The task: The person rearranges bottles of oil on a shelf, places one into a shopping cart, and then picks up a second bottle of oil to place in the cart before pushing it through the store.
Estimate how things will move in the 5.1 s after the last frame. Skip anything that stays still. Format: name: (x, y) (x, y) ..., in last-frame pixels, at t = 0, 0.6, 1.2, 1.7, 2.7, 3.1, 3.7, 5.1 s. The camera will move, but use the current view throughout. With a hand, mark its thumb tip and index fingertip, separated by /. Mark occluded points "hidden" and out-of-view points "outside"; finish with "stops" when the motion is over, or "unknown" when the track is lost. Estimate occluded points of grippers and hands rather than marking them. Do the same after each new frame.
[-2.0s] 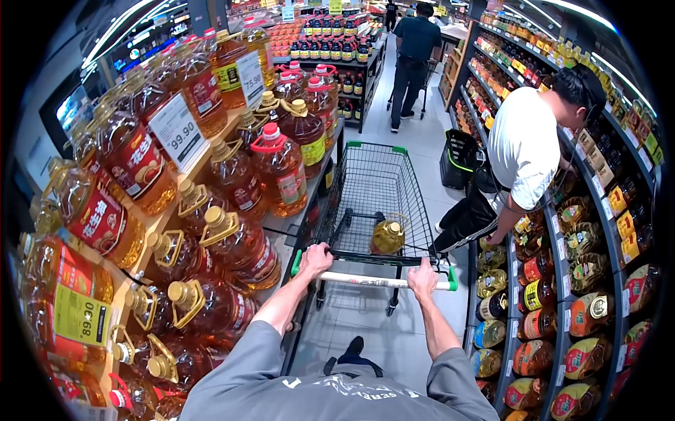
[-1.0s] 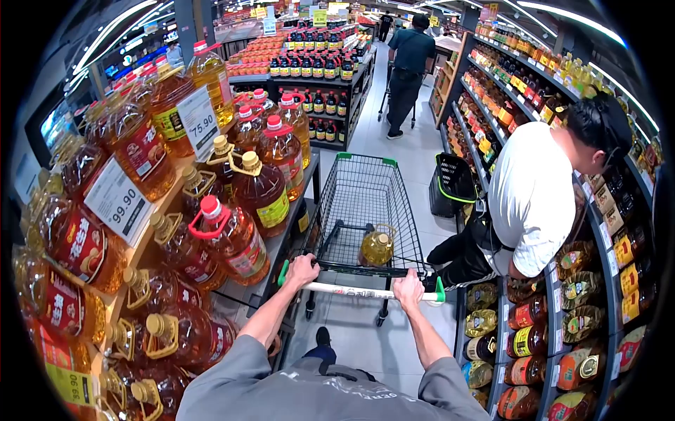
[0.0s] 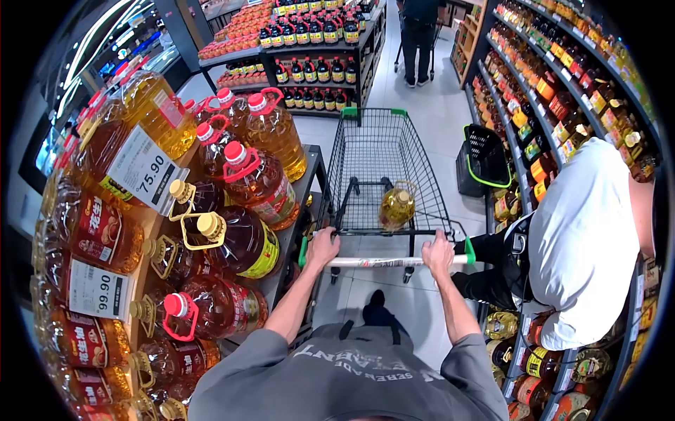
wire shopping cart with green trim: (382, 187) (381, 153) (370, 122) (364, 104) (354, 91) (342, 87) (311, 87) (261, 93)
left hand: (337, 236)/(333, 229) (343, 200)/(338, 197) (348, 169)/(342, 165) (353, 147)/(345, 142) (360, 132)/(352, 129) (358, 128)/(348, 127) (347, 118)/(335, 120) (287, 111)/(281, 117)
right hand: (430, 243)/(437, 234) (429, 195)/(434, 187) (425, 158)/(428, 148) (421, 133)/(423, 125) (408, 103)/(406, 96) (395, 93)/(392, 87) (368, 81)/(362, 77) (306, 77)/(301, 75)

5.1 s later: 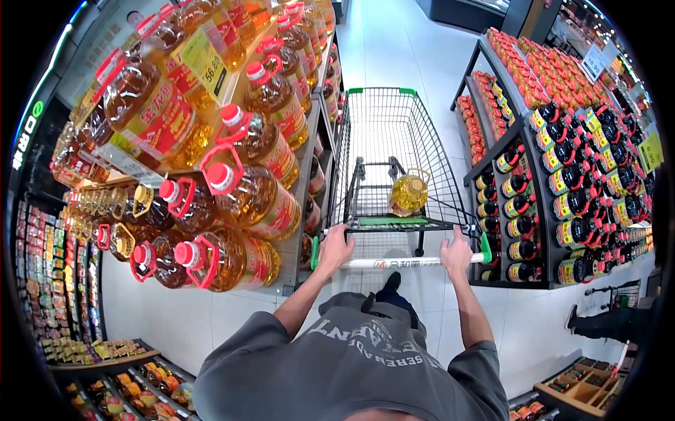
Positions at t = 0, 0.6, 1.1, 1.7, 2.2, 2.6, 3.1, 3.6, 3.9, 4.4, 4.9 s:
wire shopping cart with green trim: (390, 174) (402, 145) (403, 126) (388, 102) (383, 89) (388, 89) (397, 82) (388, 71) (382, 65) (378, 64) (372, 63)
left hand: (352, 238)/(345, 228) (356, 203)/(349, 196) (355, 177)/(351, 173) (357, 143)/(351, 140) (357, 128)/(351, 124) (360, 121)/(354, 119) (360, 113)/(356, 111) (357, 104)/(353, 103) (355, 100)/(351, 99) (353, 93)/(349, 93) (353, 89)/(349, 88)
right hand: (447, 241)/(457, 226) (447, 204)/(455, 191) (445, 176)/(450, 165) (439, 143)/(444, 134) (435, 128)/(440, 119) (435, 122)/(439, 113) (433, 114)/(436, 107) (428, 106)/(431, 98) (426, 100)/(429, 92) (423, 95)/(425, 90) (405, 80)/(409, 78)

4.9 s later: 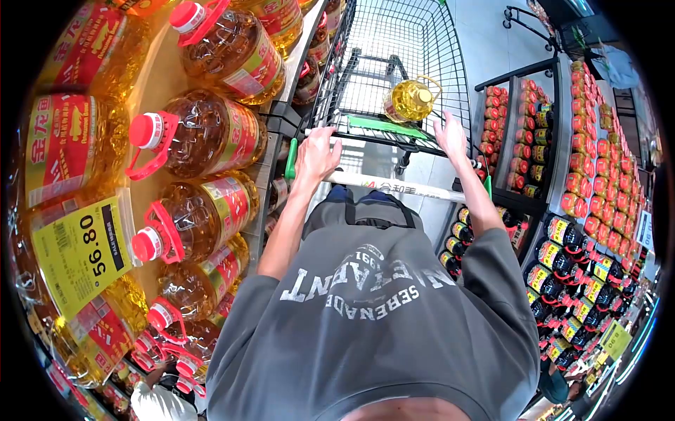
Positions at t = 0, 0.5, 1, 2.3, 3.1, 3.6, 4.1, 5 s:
wire shopping cart with green trim: (392, 84) (390, 73) (400, 71) (398, 68) (409, 37) (416, 27) (426, 17) outside
yellow oil bottle with gold cap: (408, 101) (408, 101) (407, 92) (408, 77) (412, 82) (416, 68) stops
left hand: (337, 139)/(332, 128) (339, 131)/(337, 119) (351, 126)/(348, 109) (354, 122)/(354, 105) (359, 102)/(355, 92) (363, 88)/(358, 81) (365, 69)/(360, 64) (379, 8)/(374, 5)
right hand: (437, 121)/(445, 113) (418, 96)/(425, 83) (419, 71)/(426, 64) (413, 39)/(421, 39) (415, 80)/(425, 71) (453, 98)/(461, 90) (466, 108)/(477, 97) (470, 39)/(476, 33)

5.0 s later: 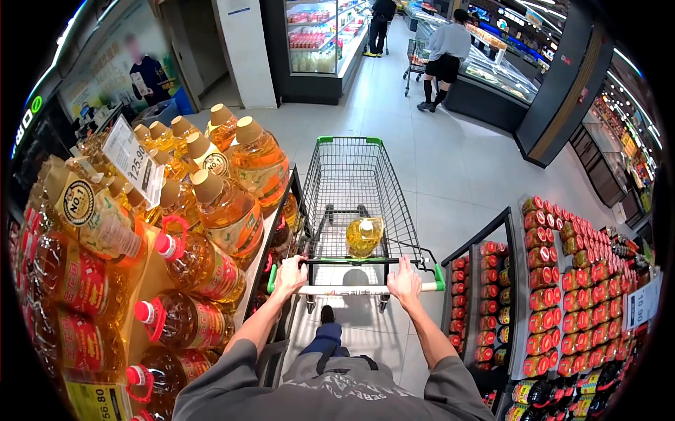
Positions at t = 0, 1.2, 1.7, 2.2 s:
wire shopping cart with green trim: (353, 210) (354, 138) (352, 126) (329, 116)
left hand: (304, 264)/(302, 258) (337, 183)/(330, 179) (347, 170)/(338, 168) (340, 158)/(330, 157)
right hand: (394, 273)/(403, 259) (404, 175)/(405, 165) (402, 152)/(401, 143) (385, 131)/(381, 125)

